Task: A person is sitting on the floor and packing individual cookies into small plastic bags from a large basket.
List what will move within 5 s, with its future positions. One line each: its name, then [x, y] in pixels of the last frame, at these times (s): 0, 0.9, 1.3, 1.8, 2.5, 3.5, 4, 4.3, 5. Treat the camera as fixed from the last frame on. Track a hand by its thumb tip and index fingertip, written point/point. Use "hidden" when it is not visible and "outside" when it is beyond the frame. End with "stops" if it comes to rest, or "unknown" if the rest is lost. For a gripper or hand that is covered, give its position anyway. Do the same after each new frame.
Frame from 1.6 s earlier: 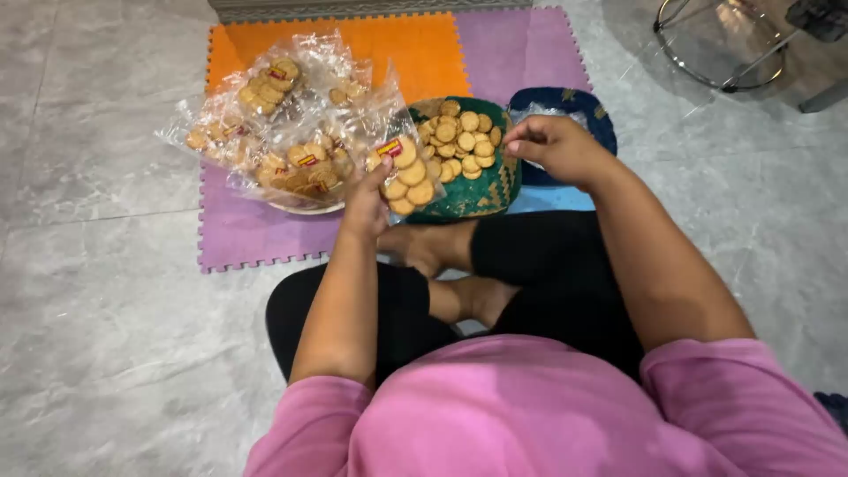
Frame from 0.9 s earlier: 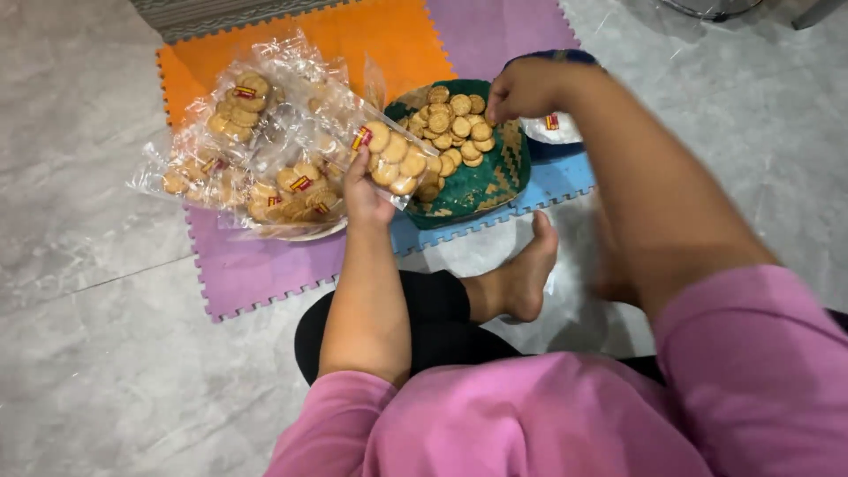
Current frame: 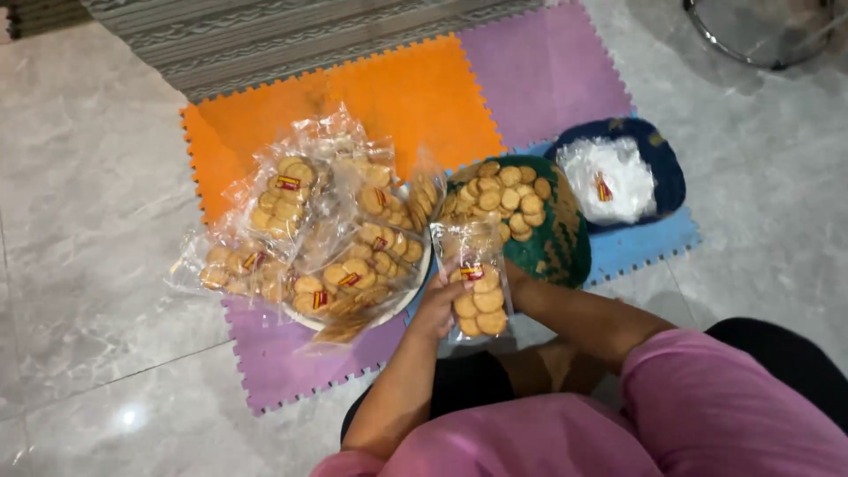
clear plastic bag of cookies: [474, 285] [503, 321] [514, 325] [525, 327] [461, 326] [472, 336] [498, 340] [510, 345] [514, 351]
round golden cookie: hidden [548, 229] [542, 283] [530, 306] [439, 311] [449, 320] [483, 324] [500, 331] [497, 327]
round golden cookie: hidden hidden hidden hidden hidden hidden [532, 252] [531, 285] [541, 326]
left hand: [470, 289]/[467, 258] [508, 335]/[500, 295] [525, 338]/[520, 296] [526, 340]/[522, 303] [454, 320]/[444, 298] [462, 333]/[457, 316] [500, 345]/[488, 322] [513, 356]/[505, 332] [512, 349]/[503, 318]
right hand: [492, 295]/[490, 290] [558, 238]/[565, 208] [545, 288]/[536, 267] [553, 312]/[554, 294] [551, 270]/[545, 261] [490, 322]/[482, 312] [547, 253]/[550, 230] [538, 287]/[536, 260] [548, 339]/[525, 322]

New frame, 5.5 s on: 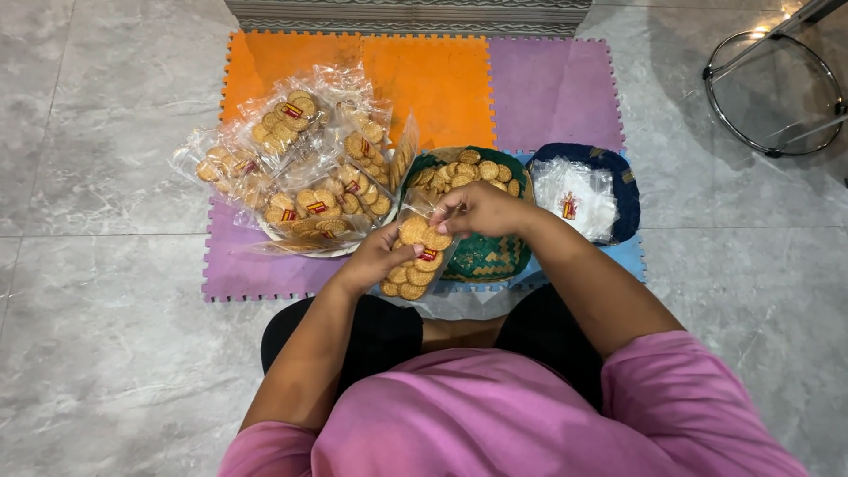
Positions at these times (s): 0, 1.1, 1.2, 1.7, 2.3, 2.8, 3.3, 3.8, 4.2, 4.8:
clear plastic bag of cookies: [419, 250] [419, 260] [423, 266] [423, 268] [429, 265] [443, 265] [450, 262] [456, 265] [451, 265] [439, 271]
left hand: [420, 254]/[421, 232] [427, 257]/[426, 235] [431, 260]/[428, 241] [432, 269]/[433, 250] [426, 239]/[434, 240] [438, 241]/[436, 238] [432, 235]/[427, 245] [436, 240]/[438, 239] [430, 230]/[432, 231] [433, 237]/[431, 232]
right hand: [443, 234]/[438, 227] [442, 249]/[432, 234] [444, 252]/[435, 238] [447, 252]/[445, 244] [450, 239]/[465, 200] [439, 241]/[444, 234] [461, 214]/[459, 223] [435, 234]/[454, 224] [454, 217]/[457, 222] [438, 232]/[441, 228]

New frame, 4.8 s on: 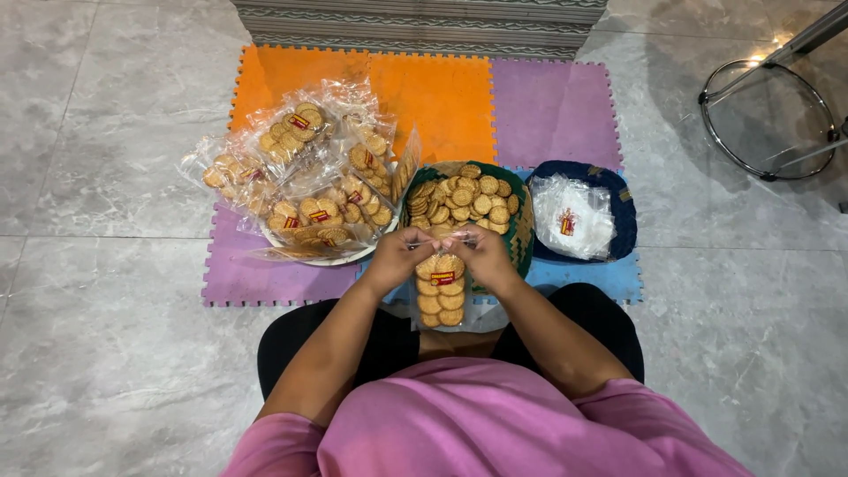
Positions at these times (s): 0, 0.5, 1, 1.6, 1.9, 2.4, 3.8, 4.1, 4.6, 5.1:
clear plastic bag of cookies: [441, 281] [443, 279] [440, 279] [451, 271] [453, 274] [455, 272] [448, 272] [442, 277] [431, 282] [407, 229]
left hand: [436, 247]/[435, 242] [428, 242]/[430, 239] [424, 250]/[426, 249] [430, 248]/[435, 245] [435, 248]/[440, 245] [436, 247]/[435, 247] [434, 246]/[435, 243] [428, 247]/[427, 245] [409, 256]/[406, 263] [404, 245]/[404, 234]
right hand: [441, 243]/[444, 239] [448, 239]/[452, 235] [453, 246]/[457, 244] [454, 229]/[455, 236] [440, 241]/[455, 239] [455, 230]/[458, 237] [461, 236]/[465, 243] [454, 240]/[458, 241] [445, 248]/[450, 251] [487, 219]/[492, 223]

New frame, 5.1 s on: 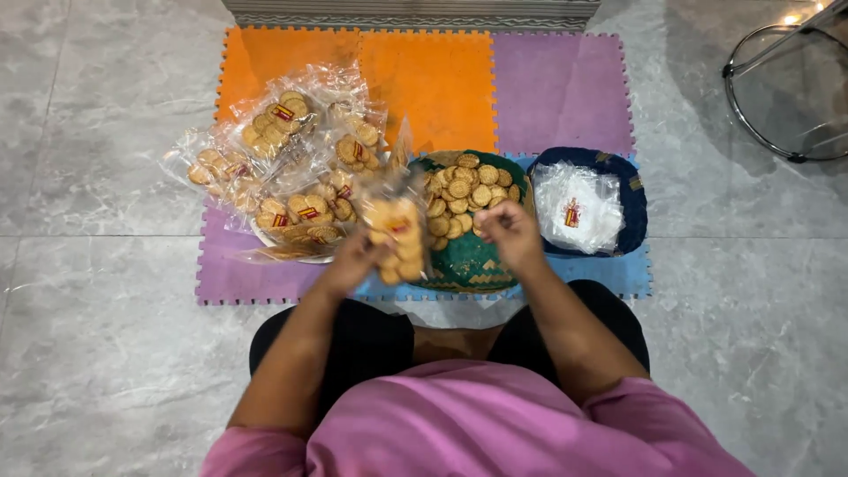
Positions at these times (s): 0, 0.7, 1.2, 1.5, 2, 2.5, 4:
clear plastic bag of cookies: [394, 231] [245, 98] [283, 121] [286, 120] [285, 127] stops
clear plastic bag with red label: [575, 208] [575, 208] [575, 208] [575, 208] [575, 208] [573, 188] [429, 276]
left hand: [391, 249]/[391, 236] [241, 112]/[229, 111] [267, 117]/[260, 96] [286, 130]/[270, 107] [280, 134]/[254, 114] [413, 267]/[421, 242] [409, 208]/[455, 230]
right hand: [480, 215]/[486, 218] [588, 180]/[590, 182] [585, 196]/[586, 198] [576, 198]/[584, 190] [533, 210]/[555, 186] [554, 206]/[558, 199] [479, 207]/[458, 207]

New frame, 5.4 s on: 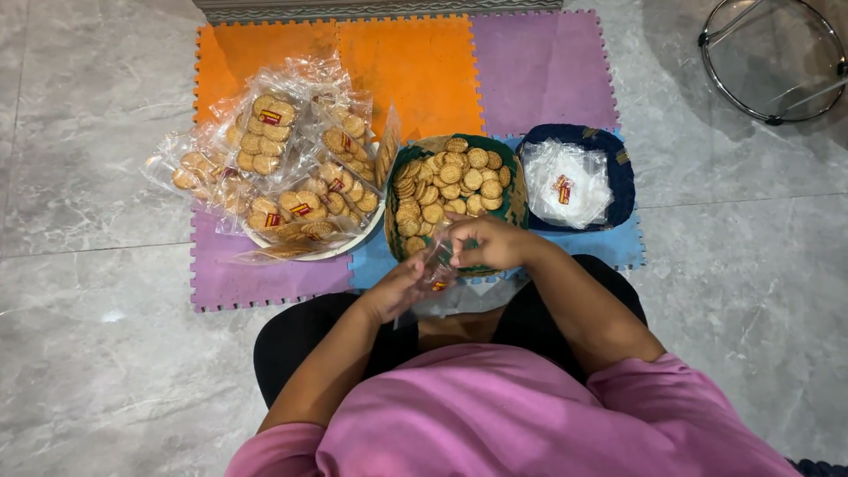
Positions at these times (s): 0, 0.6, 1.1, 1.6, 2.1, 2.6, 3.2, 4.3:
clear plastic bag with red label: [435, 276] [378, 240] [375, 237] [377, 240] [401, 260] [414, 274] [396, 262] [393, 242]
round golden cookie: [413, 246] [413, 246] [416, 249] [432, 226] [450, 192] [415, 249] [386, 244] [384, 231]
left hand: [426, 253]/[441, 239] [345, 235]/[386, 218] [342, 231]/[383, 217] [343, 230]/[385, 216] [369, 244]/[413, 237] [389, 248]/[430, 257] [402, 254]/[400, 246] [389, 248]/[386, 234]
right hand: [452, 263]/[463, 261] [438, 224]/[438, 218] [418, 253]/[421, 245] [437, 227]/[443, 219] [456, 195]/[462, 174] [423, 240]/[422, 243] [416, 218]/[401, 211] [462, 192]/[461, 190]

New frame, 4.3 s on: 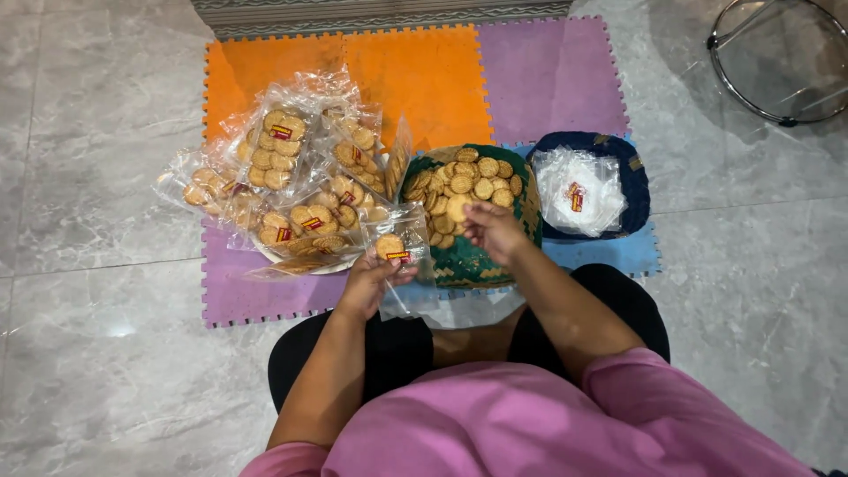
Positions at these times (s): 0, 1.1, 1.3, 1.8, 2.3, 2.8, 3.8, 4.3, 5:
clear plastic bag with red label: [399, 258] [415, 272] [415, 272] [417, 273] [419, 278] [420, 276] stops
round golden cookie: [390, 246] [407, 262] [406, 261] [407, 262] [409, 263] [413, 262] [409, 259] [412, 256] [415, 267]
round golden cookie: [460, 208] [435, 222] [432, 229] [441, 218] [436, 247] [435, 255] [435, 252] [433, 252] [437, 262]
left hand: [395, 264]/[391, 249] [410, 278]/[410, 257] [410, 277]/[409, 255] [411, 277]/[410, 256] [411, 278]/[412, 259] [415, 270]/[415, 262] [413, 266]/[413, 253] [417, 266]/[416, 248] [430, 254]/[430, 239]
right hand: [467, 206]/[466, 205] [436, 224]/[438, 206] [433, 230]/[433, 214] [443, 220]/[444, 203] [432, 250]/[433, 241] [435, 268]/[429, 248] [445, 255]/[447, 246] [435, 255]/[438, 245] [428, 242]/[430, 239]

